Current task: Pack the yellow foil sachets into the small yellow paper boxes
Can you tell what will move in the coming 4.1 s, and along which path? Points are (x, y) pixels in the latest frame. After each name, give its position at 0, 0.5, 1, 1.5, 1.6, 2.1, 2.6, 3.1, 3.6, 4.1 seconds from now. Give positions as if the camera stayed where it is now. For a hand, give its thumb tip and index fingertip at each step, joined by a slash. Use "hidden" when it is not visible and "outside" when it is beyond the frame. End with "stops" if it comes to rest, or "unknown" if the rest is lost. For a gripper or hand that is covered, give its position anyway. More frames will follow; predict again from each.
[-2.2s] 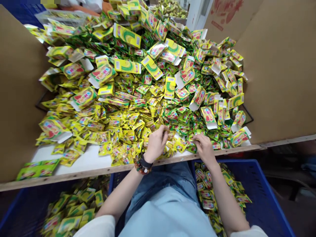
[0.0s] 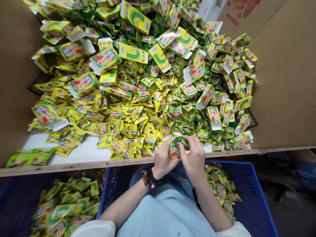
left hand: (178, 153)/(175, 139) (176, 153)/(172, 140) (179, 156)/(172, 141) (177, 155)/(175, 141) (177, 155)/(174, 141) (178, 152)/(174, 138) (162, 120)/(165, 120) (175, 135)/(178, 135) (177, 141)/(176, 134) (178, 143)/(172, 148)
right hand: (183, 142)/(180, 137) (177, 145)/(175, 142) (180, 150)/(183, 136) (175, 149)/(171, 141) (175, 149)/(171, 141) (197, 162)/(192, 156) (172, 128)/(171, 123) (179, 135)/(178, 137) (177, 141)/(174, 136) (174, 149)/(173, 132)

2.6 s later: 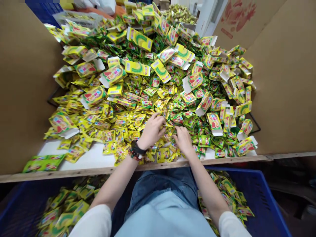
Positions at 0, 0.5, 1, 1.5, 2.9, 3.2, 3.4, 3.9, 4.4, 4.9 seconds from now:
small yellow paper box: (189, 99) (189, 99) (189, 99) (189, 99) hidden (181, 86) (176, 120) (170, 155) (173, 155) (175, 161)
small yellow paper box: (193, 82) (193, 82) (193, 82) (193, 82) (193, 82) (193, 78) (190, 92) stops
bunch of foil sachets: hidden (180, 145) (175, 145) (175, 147) (202, 140) (200, 141) (202, 140) (189, 148) (193, 146) (186, 152)
left hand: (164, 126)/(166, 127) (176, 141)/(179, 141) (178, 147)/(178, 140) (179, 149)/(173, 154) (196, 94)/(183, 90) (183, 98)/(176, 83) (177, 129)/(174, 112) (176, 168)/(178, 148) (171, 162)/(174, 145) (174, 172)/(179, 151)
right hand: (173, 134)/(173, 129) (180, 141)/(180, 143) (178, 147)/(176, 141) (175, 154)/(174, 138) (204, 139)/(204, 134) (202, 140)/(200, 134) (204, 140)/(204, 136) (188, 147)/(187, 141) (194, 143)/(194, 143) (186, 148)/(186, 149)

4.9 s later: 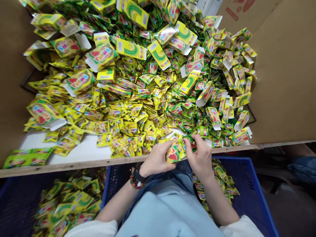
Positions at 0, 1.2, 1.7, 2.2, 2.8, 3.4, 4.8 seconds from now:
bunch of foil sachets: hidden hidden hidden hidden hidden (201, 135) (206, 124)
left hand: (173, 163)/(178, 142) (179, 157)/(178, 142) (179, 154)/(176, 140) (180, 155)/(178, 140) (182, 157)/(179, 142) (165, 121)/(164, 120) (197, 95)/(211, 92)
right hand: (186, 139)/(186, 140) (183, 148)/(180, 140) (183, 151)/(184, 137) (176, 152)/(174, 143) (180, 158)/(177, 146) (202, 134)/(198, 130) (210, 123)/(210, 122)

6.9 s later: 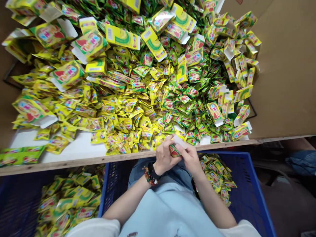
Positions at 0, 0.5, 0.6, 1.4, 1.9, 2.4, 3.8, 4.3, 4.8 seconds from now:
small yellow paper box: (182, 68) (182, 68) (182, 68) (182, 68) (182, 68) (182, 64) (173, 146) stops
bunch of foil sachets: hidden hidden hidden (180, 136) (181, 133) (201, 138) hidden hidden hidden
left hand: (180, 152)/(174, 138) (177, 150)/(176, 136) (176, 149)/(176, 138) (168, 127)/(169, 128) (178, 135)/(172, 136) (185, 72)/(181, 60) (176, 150)/(175, 136) (179, 153)/(173, 141) (177, 150)/(174, 135)
right hand: (177, 147)/(174, 134) (174, 150)/(169, 140) (172, 152)/(168, 141) (179, 137)/(179, 133) (181, 134)/(182, 128) (200, 137)/(201, 136) (178, 144)/(171, 136) (177, 145)/(184, 127) (175, 145)/(170, 137)

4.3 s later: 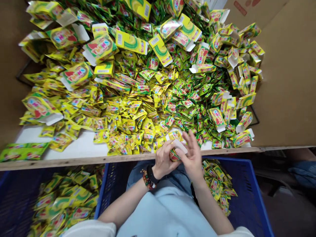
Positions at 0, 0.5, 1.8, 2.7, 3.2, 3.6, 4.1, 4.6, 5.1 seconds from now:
small yellow paper box: (217, 119) (217, 119) (217, 119) (219, 120) (200, 130) (188, 146) (182, 146) (183, 149) (181, 151)
bunch of foil sachets: hidden hidden (181, 133) (229, 142) (223, 137) (202, 142) hidden hidden hidden
left hand: (180, 157)/(175, 144) (178, 154)/(175, 139) (167, 125)/(166, 129) (214, 121)/(224, 119) (194, 133)/(198, 121) (189, 150)/(188, 137) (183, 149)/(183, 137) (188, 153)/(183, 139) (182, 153)/(181, 140)
right hand: (178, 149)/(186, 131) (176, 149)/(172, 141) (183, 129)/(180, 130) (231, 143)/(234, 140) (223, 139)/(225, 136) (202, 141)/(200, 138) (186, 148)/(181, 148) (188, 149)/(194, 132) (183, 148)/(179, 139)

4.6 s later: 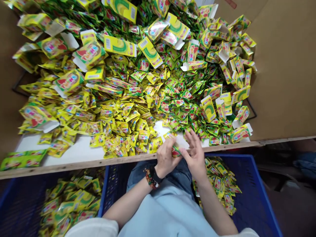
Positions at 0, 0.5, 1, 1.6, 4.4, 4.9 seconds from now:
small yellow paper box: (57, 45) (57, 45) (57, 45) (57, 45) (57, 45) (83, 44)
bunch of yellow paper boxes: hidden hidden hidden (232, 38) (220, 40) (195, 40)
left hand: (182, 152)/(176, 139) (177, 153)/(175, 139) (179, 157)/(178, 140) (178, 155)/(179, 150) (102, 68)/(94, 61) unknown
right hand: (181, 148)/(187, 131) (176, 147)/(172, 139) (177, 157)/(173, 145) (216, 163)/(215, 156) (233, 23)/(237, 23) (209, 32)/(205, 34)

